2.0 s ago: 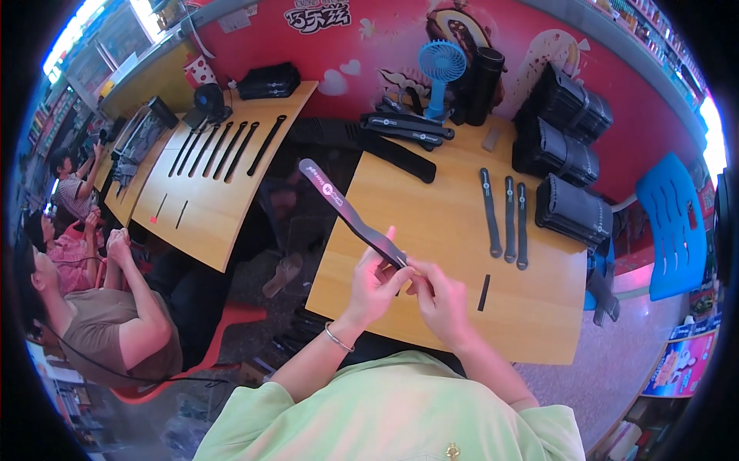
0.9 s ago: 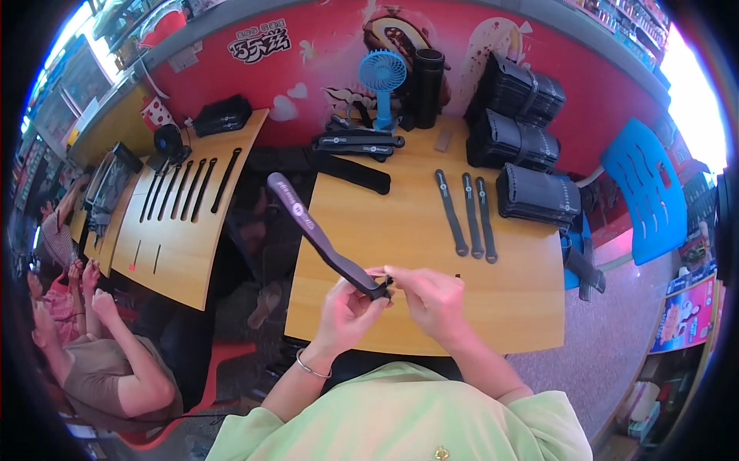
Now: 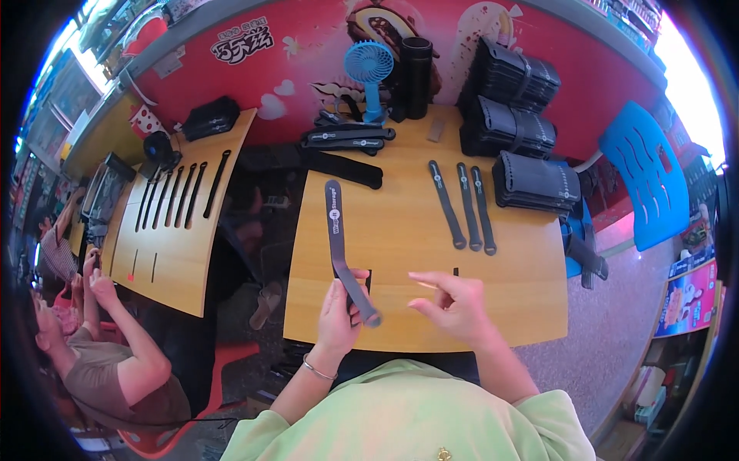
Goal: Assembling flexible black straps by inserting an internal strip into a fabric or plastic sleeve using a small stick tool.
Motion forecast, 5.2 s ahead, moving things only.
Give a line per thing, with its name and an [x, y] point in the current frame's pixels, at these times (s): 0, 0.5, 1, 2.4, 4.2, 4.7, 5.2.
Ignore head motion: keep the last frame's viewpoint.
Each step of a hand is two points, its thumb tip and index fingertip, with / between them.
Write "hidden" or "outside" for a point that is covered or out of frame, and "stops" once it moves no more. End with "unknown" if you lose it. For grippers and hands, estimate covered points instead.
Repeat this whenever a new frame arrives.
bunch of black straps: [338, 254] [362, 256] [372, 252] [316, 254] stops
thin wooden stick: [426, 286] [384, 312] [404, 304] [507, 138] [449, 220] [421, 227] [433, 223]
black strap with white logo: hidden hidden hidden hidden [419, 211] [423, 199] [436, 202]
left hand: [344, 277]/[368, 274] [369, 283]/[386, 277] [369, 283]/[389, 279] [313, 283]/[330, 285] [316, 267]/[334, 264] stops
right hand: [411, 308]/[416, 269] [386, 338]/[379, 292] [397, 308]/[393, 288] [506, 135]/[510, 128] [455, 226]/[455, 215] [431, 232]/[429, 217] [441, 229]/[440, 216]

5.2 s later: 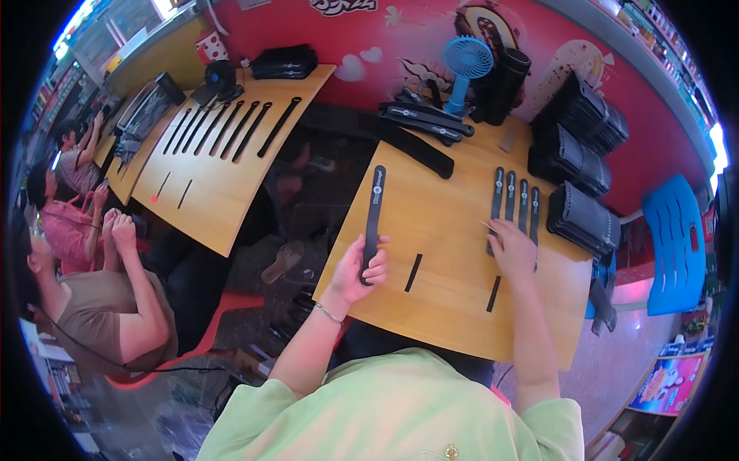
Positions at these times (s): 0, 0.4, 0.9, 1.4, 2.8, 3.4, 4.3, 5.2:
thin wooden stick: [487, 226] [483, 242] [467, 306] [457, 323] [457, 315] [456, 325] [465, 327] [490, 317]
right hand: [494, 235]/[496, 221] [494, 240]/[489, 233] [479, 290]/[466, 291] [470, 309]/[460, 311] [452, 312]/[450, 311] [459, 310]/[452, 310] [483, 311]/[465, 303] [476, 311]/[458, 305]

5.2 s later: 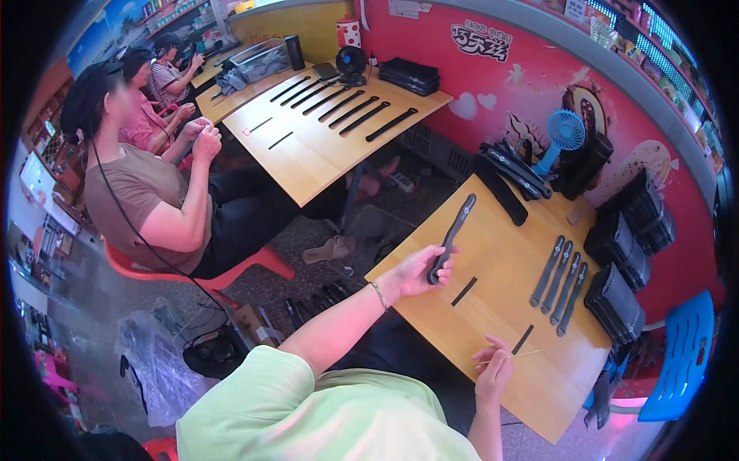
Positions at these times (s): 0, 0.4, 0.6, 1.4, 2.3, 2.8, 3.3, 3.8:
thin wooden stick: [515, 356] [516, 353] [515, 352] [508, 361] [496, 353] stops
right hand: [506, 345]/[490, 336] [504, 343]/[488, 336] [502, 343]/[487, 336] [499, 343]/[502, 330] [496, 341]/[493, 335] [493, 343]/[490, 336] stops

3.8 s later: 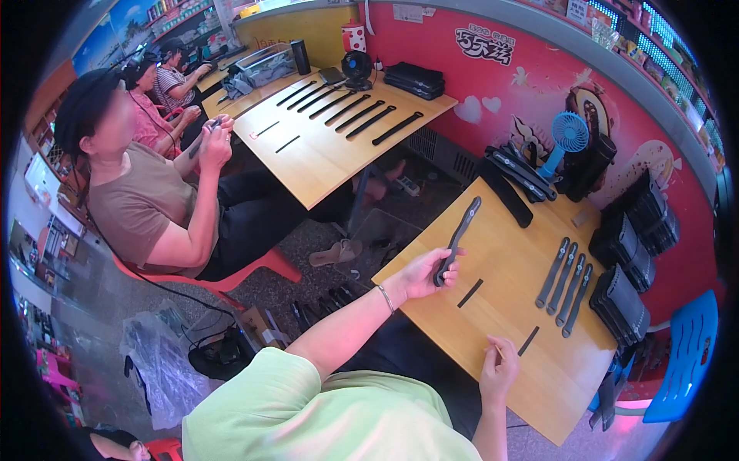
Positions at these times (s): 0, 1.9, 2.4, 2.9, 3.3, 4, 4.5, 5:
bunch of black straps: hidden [456, 239] [456, 240] [456, 240] [458, 239] [458, 232] [456, 230] [450, 223]
thin wooden stick: [498, 355] [496, 353] [497, 354] [496, 354] [496, 353] [498, 355] [498, 353] [486, 342]

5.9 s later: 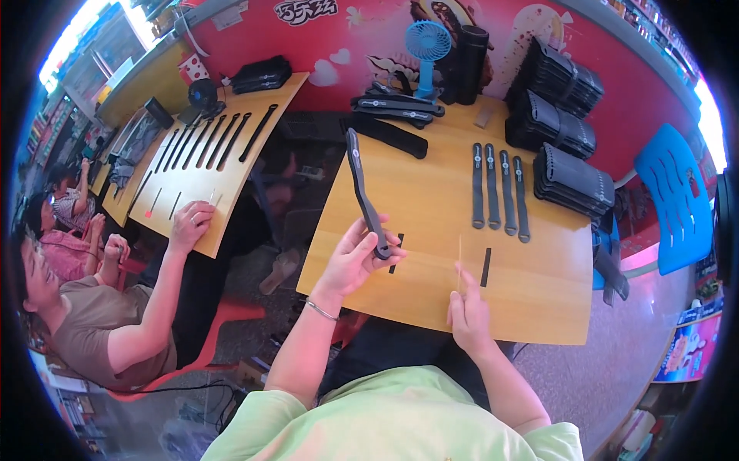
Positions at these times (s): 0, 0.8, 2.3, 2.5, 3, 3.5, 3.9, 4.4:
bunch of black straps: [361, 196] [372, 209] [355, 284] [373, 305] [388, 316] [365, 288] [384, 312] [380, 302]
thin wooden stick: [460, 258] [419, 264] [421, 257] [423, 261] [427, 269] [434, 266] [441, 271] [444, 275]
left hand: [375, 230]/[386, 214] [400, 241]/[405, 223] [410, 252]/[400, 241] [414, 255]/[404, 248] [421, 258]/[415, 254] [422, 260]/[411, 248] [432, 270]/[425, 262] [437, 275]/[429, 261]
right hand: [459, 293]/[461, 265] [436, 282]/[431, 261] [444, 279]/[439, 263] [446, 280]/[439, 265] [441, 290]/[433, 275] [453, 283]/[447, 268] [454, 281]/[449, 268] [455, 283]/[450, 274]

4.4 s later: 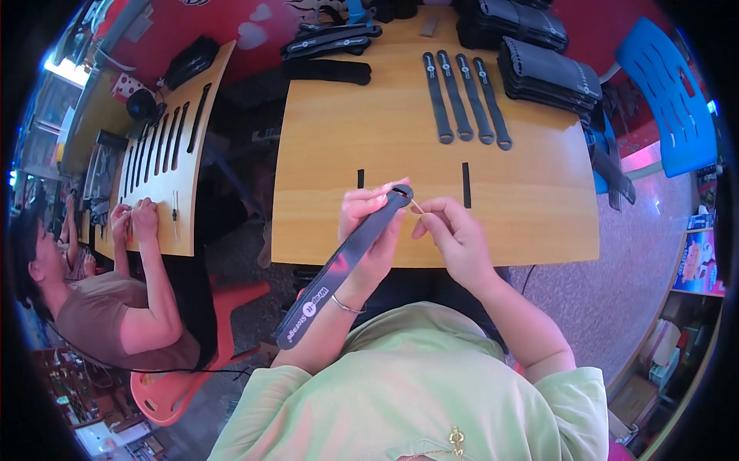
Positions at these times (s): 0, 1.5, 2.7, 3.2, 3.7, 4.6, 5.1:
bunch of black straps: [346, 256] [358, 157] [377, 173] [374, 187] [296, 182] [294, 151] [276, 159]
thin wooden stick: [418, 207] [424, 208] [409, 221] hidden hidden [395, 145] [382, 174]
black strap with white logo: hidden hidden [371, 153] [423, 114] [403, 3] [399, 82] [399, 82]
left hand: [406, 210]/[390, 197] [424, 214]/[412, 192] [398, 213]/[405, 194] [363, 250]/[377, 238] [298, 217]/[326, 211] [347, 173]/[348, 145] [353, 160]/[340, 134]
right hand: [432, 214]/[424, 205] [436, 211]/[429, 203] [429, 227]/[415, 200] [444, 60]/[439, 62] [427, 22]/[422, 11] [414, 150]/[400, 126] [406, 181]/[397, 161]

